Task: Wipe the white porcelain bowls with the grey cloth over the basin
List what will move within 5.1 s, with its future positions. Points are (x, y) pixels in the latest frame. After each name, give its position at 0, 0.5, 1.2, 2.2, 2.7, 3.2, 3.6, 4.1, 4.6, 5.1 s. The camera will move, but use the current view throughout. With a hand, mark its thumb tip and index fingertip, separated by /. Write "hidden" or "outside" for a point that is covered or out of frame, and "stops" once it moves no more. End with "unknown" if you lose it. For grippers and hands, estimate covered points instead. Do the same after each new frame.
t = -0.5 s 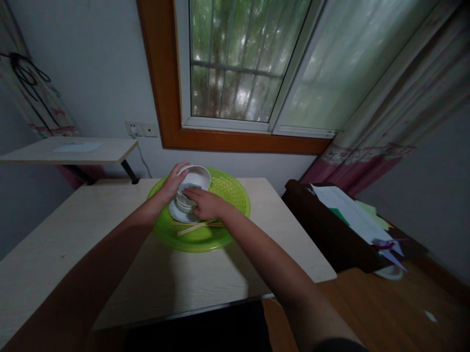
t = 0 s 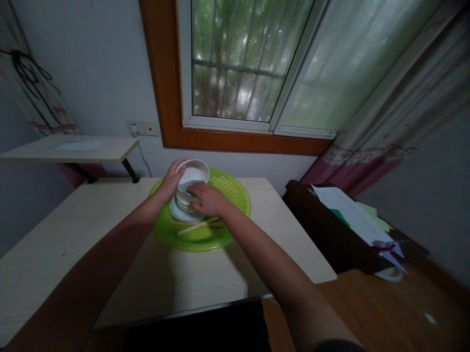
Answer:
white porcelain bowl with red pattern: (192, 178) (190, 175) (194, 176) (194, 177) (202, 186) (203, 183) (203, 182) (199, 181) (196, 170) (198, 175)
grey cloth: (191, 185) (211, 172) (209, 168) (208, 169) (213, 169) (217, 169) (220, 168) (213, 173) (223, 169) (213, 169)
left hand: (185, 167)/(187, 160) (181, 165)/(184, 165) (183, 179)/(192, 167) (182, 178)/(194, 167) (197, 184)/(207, 176) (194, 181)/(195, 164) (193, 181)/(196, 170) (197, 180)/(194, 166) (195, 181)/(186, 162) (198, 187)/(191, 168)
right hand: (192, 203)/(187, 190) (214, 177)/(211, 171) (210, 175)/(209, 172) (210, 173)/(202, 175) (211, 172)/(205, 176) unknown

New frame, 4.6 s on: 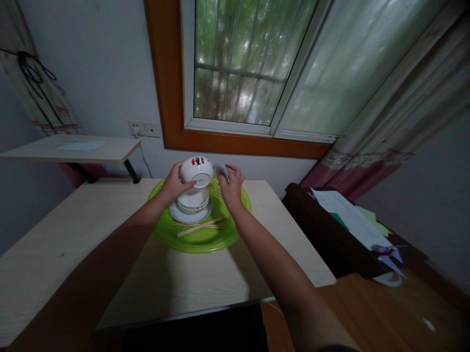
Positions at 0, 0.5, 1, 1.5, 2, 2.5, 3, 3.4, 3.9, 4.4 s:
grey cloth: (224, 171) (214, 171) (199, 173) (197, 175) (212, 171) (196, 173) (213, 174) (213, 173) (209, 166) (204, 174)
left hand: (196, 182)/(187, 164) (199, 188)/(192, 169) (199, 189)/(193, 171) (197, 190)/(193, 172) (196, 185)/(186, 167) (197, 190)/(192, 171) (195, 182)/(184, 168) (196, 183)/(189, 168) (197, 186)/(187, 172) (197, 189)/(189, 174)
right hand: (220, 173)/(219, 171) (213, 176)/(211, 167) (204, 181)/(196, 169) (198, 186)/(193, 172) (214, 173)/(209, 165) (194, 189)/(189, 176) (204, 180)/(210, 163) (205, 180)/(211, 165) (201, 183)/(200, 168) (207, 178)/(202, 167)

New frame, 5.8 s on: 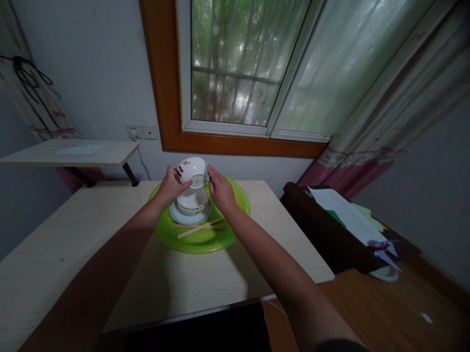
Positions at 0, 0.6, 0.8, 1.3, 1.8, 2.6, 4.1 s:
grey cloth: (208, 173) (208, 172) (213, 176) (197, 180) (212, 178) (207, 174) (213, 176)
left hand: (192, 182)/(180, 171) (196, 188)/(186, 174) (195, 187)/(185, 173) (196, 192)/(189, 177) (194, 184)/(183, 172) (197, 188)/(188, 172) (195, 187)/(184, 173)
right hand: (211, 181)/(205, 166) (211, 181)/(204, 166) (214, 180)/(211, 168) (198, 192)/(189, 175) (201, 185)/(208, 165) (202, 186)/(203, 168) (211, 176)/(206, 168)

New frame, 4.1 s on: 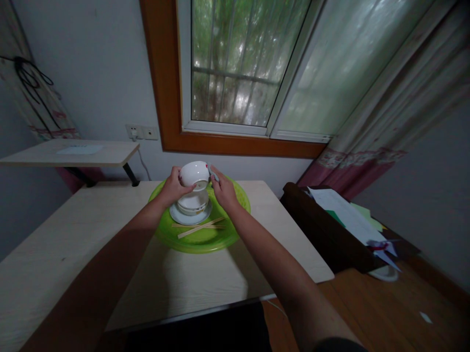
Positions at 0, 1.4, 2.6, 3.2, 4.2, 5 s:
grey cloth: (214, 176) (197, 163) (216, 179) (216, 177) (199, 179) (190, 168)
right hand: (211, 177)/(207, 168) (203, 182)/(198, 168) (213, 174)/(207, 172) (203, 183)/(212, 169) (204, 188)/(194, 171) (201, 195)/(186, 179)

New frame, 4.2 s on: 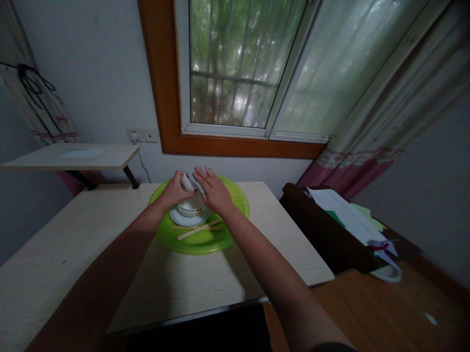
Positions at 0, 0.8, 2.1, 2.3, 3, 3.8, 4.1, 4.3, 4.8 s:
grey cloth: (198, 181) (189, 170) (194, 174) (192, 175) (211, 175) (204, 171) (197, 173) (209, 181) (209, 180)
right hand: (203, 190)/(192, 173) (200, 197)/(185, 181) (202, 194)/(189, 179) (202, 194)/(190, 177) (211, 181)/(209, 174) (208, 186)/(202, 180) (207, 188)/(198, 181) (209, 184)/(207, 181) (203, 186)/(211, 173)

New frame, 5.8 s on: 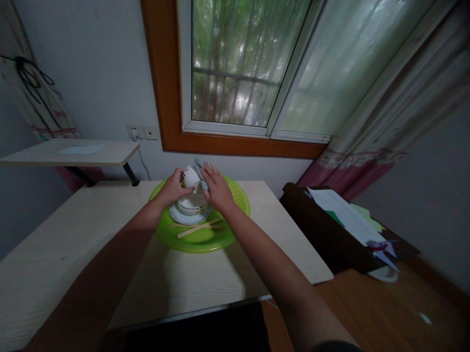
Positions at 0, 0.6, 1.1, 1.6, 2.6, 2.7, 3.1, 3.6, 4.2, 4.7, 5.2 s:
grey cloth: (201, 172) (212, 174) (207, 172) (190, 174) (210, 178) (210, 176) (192, 177) (210, 174) (209, 178) (215, 180) (212, 177)
left hand: (194, 189)/(188, 174) (194, 187)/(186, 169) (191, 182)/(182, 167) (192, 184)/(184, 170) (190, 182)/(181, 169) (191, 184)/(182, 170) (194, 190)/(189, 175) (193, 186)/(184, 171) (189, 181)/(178, 168) (191, 184)/(182, 170) (194, 188)/(186, 172)
right hand: (203, 188)/(197, 170) (210, 182)/(208, 168) (207, 185)/(204, 168) (200, 191)/(190, 173) (209, 182)/(206, 172) (209, 182)/(206, 170) (198, 191)/(192, 173) (208, 181)/(206, 168) (203, 184)/(203, 176) (203, 182)/(209, 170) (204, 183)/(208, 168)

